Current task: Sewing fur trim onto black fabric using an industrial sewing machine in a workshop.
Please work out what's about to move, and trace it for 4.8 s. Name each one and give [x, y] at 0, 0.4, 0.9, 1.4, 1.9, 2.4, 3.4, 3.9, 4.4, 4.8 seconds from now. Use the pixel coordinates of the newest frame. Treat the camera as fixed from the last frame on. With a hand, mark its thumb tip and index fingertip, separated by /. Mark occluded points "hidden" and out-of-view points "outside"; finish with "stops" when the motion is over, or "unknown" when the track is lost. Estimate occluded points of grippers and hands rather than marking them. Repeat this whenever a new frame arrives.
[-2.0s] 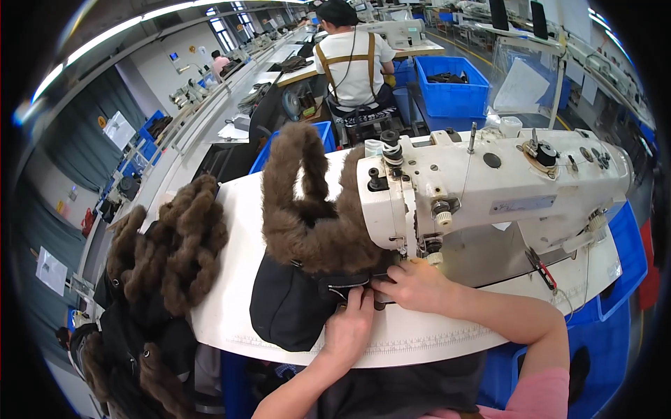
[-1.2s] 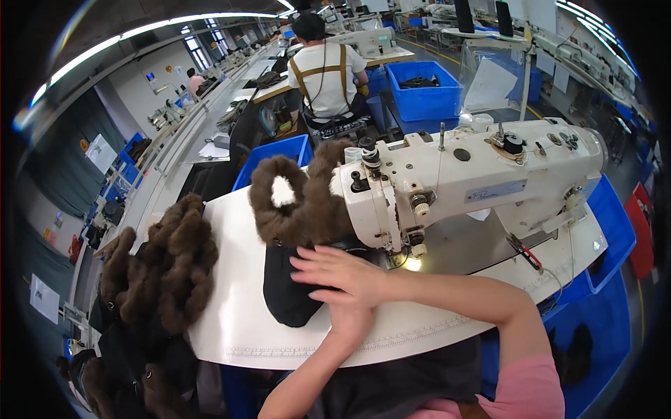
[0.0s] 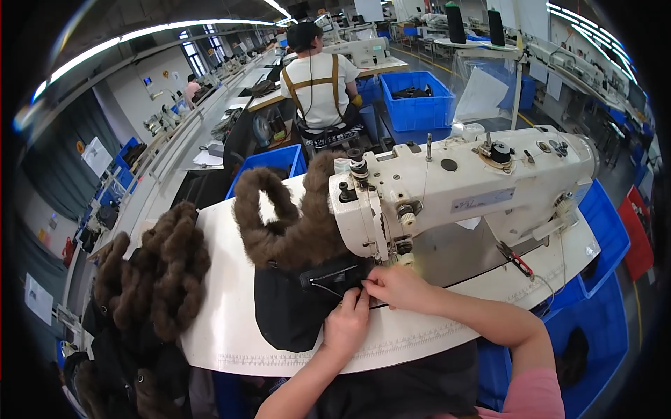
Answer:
black fabric bag with brown fur trim and handles: [301, 257] [301, 257] [306, 261] [307, 276] [305, 271] [306, 268] [297, 276] [296, 286] [291, 268] [291, 273]
left hand: [365, 306]/[367, 290] [362, 306]/[365, 291] [368, 309]/[372, 288] [392, 301]/[383, 281] [396, 293]/[387, 279] [411, 323]/[408, 312] [357, 291]/[360, 282] [362, 294]/[361, 285] [358, 292]/[356, 284] [359, 290]/[354, 279]
right hand: [367, 286]/[373, 288] [372, 282]/[374, 287] [373, 281]/[374, 287] [384, 272]/[394, 285] [390, 269]/[394, 281] [376, 263]/[393, 274] [378, 288]/[378, 279] [376, 284]/[383, 280] [383, 283]/[392, 282] [386, 293]/[383, 287]

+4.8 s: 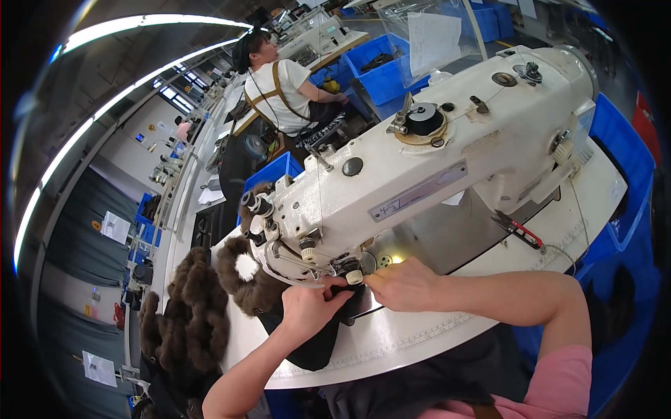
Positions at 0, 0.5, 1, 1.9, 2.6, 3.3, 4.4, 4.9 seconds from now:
black fabric bag with brown fur trim and handles: [281, 293] [277, 295] [268, 290] [270, 286] [275, 292] [277, 292] [297, 288] [294, 293]
left hand: [349, 295]/[344, 284] [349, 294]/[334, 290] [345, 292]/[337, 286] [348, 291]/[342, 284] [352, 290]/[340, 289] [352, 285]/[349, 286] [348, 309]/[363, 287] [352, 308]/[359, 290]
right hand: [380, 291]/[377, 285] [380, 296]/[364, 290] [376, 296]/[354, 286] [378, 295]/[369, 287] [379, 295]/[372, 286] [378, 294]/[370, 285] [403, 294]/[406, 287] [408, 295]/[407, 292]

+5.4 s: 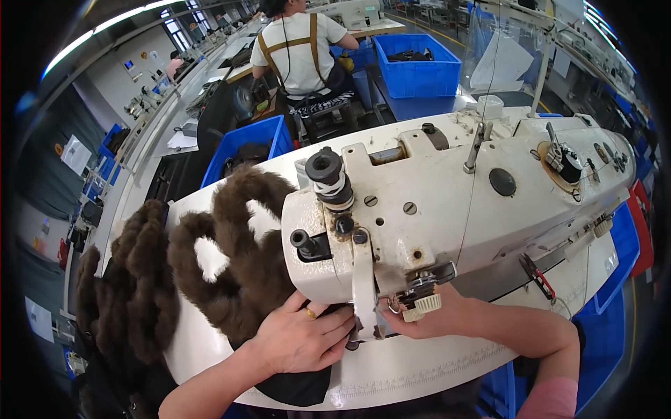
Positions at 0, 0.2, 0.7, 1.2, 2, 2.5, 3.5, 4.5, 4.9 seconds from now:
black fabric bag with brown fur trim and handles: [269, 296] [272, 296] [275, 293] [274, 297] [275, 303] [267, 302] [254, 299] [267, 290] [286, 286]
left hand: [348, 339]/[349, 323] [338, 341]/[344, 326] [354, 338]/[357, 321] [362, 326]/[357, 315] [362, 313]/[367, 301] [364, 315]/[359, 304] [347, 302]/[339, 299] [349, 329]/[360, 313] [363, 322]/[367, 300]
right hand: [386, 313]/[397, 306] [384, 306]/[382, 296] [373, 300]/[382, 306] [400, 300]/[395, 311] [394, 291]/[397, 307] [388, 301]/[398, 301] [378, 311]/[370, 304] [384, 295]/[387, 293] [393, 305]/[388, 298]

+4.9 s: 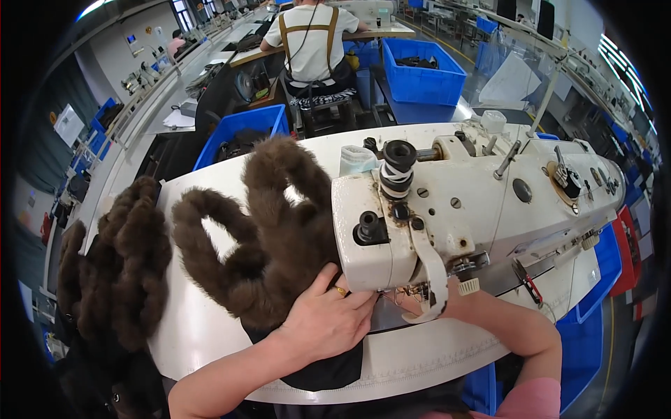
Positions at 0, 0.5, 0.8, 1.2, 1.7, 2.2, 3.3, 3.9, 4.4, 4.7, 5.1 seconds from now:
black fabric bag with brown fur trim and handles: [288, 274] [279, 285] [267, 289] [260, 294] [265, 298] [268, 302] [270, 297] [277, 277] [292, 268] [303, 255] [310, 245]
left hand: [368, 315]/[372, 293] [369, 316]/[371, 299] [365, 328]/[364, 303] [358, 330]/[352, 315] [368, 323]/[363, 306] [364, 318]/[371, 298] [368, 310]/[372, 294] [360, 305]/[365, 302] [335, 384]/[330, 379] [334, 331]/[334, 336] [324, 311]/[317, 298]
right hand: [393, 301]/[388, 294] [401, 307]/[400, 303] [396, 307]/[387, 296] [398, 300]/[404, 298] [398, 304]/[405, 303] [404, 302]/[405, 300] [403, 299]/[408, 297] [405, 293]/[413, 292] [354, 313]/[351, 285] [362, 318]/[371, 303] [356, 332]/[349, 320]

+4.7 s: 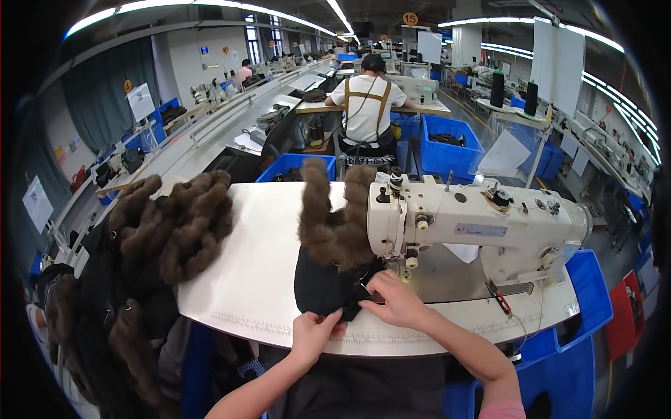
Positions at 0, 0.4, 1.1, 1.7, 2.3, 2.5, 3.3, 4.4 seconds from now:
black fabric bag with brown fur trim and handles: [333, 251] [340, 244] [351, 240] [340, 235] [335, 235] [334, 237] [331, 249] [325, 243]
left hand: [342, 315]/[339, 322] [338, 296]/[336, 284] [370, 300]/[374, 285] [345, 290]/[328, 281] [334, 283]/[330, 266] [331, 288]/[332, 274] [337, 289]/[334, 277] [343, 291]/[339, 288]
right hand: [365, 306]/[374, 294] [359, 312]/[356, 301] [389, 291]/[391, 273] [369, 289]/[371, 275] [361, 286]/[363, 269] [361, 287]/[365, 271] [375, 312]/[368, 289] [378, 300]/[366, 282]

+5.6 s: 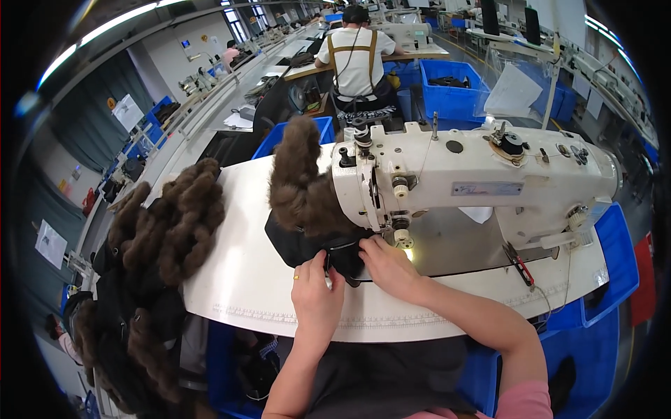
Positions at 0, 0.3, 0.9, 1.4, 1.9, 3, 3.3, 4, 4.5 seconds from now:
black fabric bag with brown fur trim and handles: [312, 218] [312, 217] [327, 219] [334, 231] [329, 220] [333, 225] [330, 222] [313, 226] [303, 221]
left hand: [332, 270]/[325, 252] [337, 268]/[331, 258] [323, 255]/[327, 262] [340, 287]/[331, 275] [338, 275]/[332, 262] [320, 271]/[320, 266] [324, 273]/[323, 268] [306, 273]/[292, 266] [355, 282]/[366, 268]
right hand: [364, 258]/[366, 250] [363, 260]/[365, 256] [370, 275]/[377, 265] [381, 279]/[388, 274] [374, 275]/[379, 261] [404, 286]/[404, 279] [373, 281]/[385, 282] [395, 300]/[379, 292] [386, 284]/[385, 279]

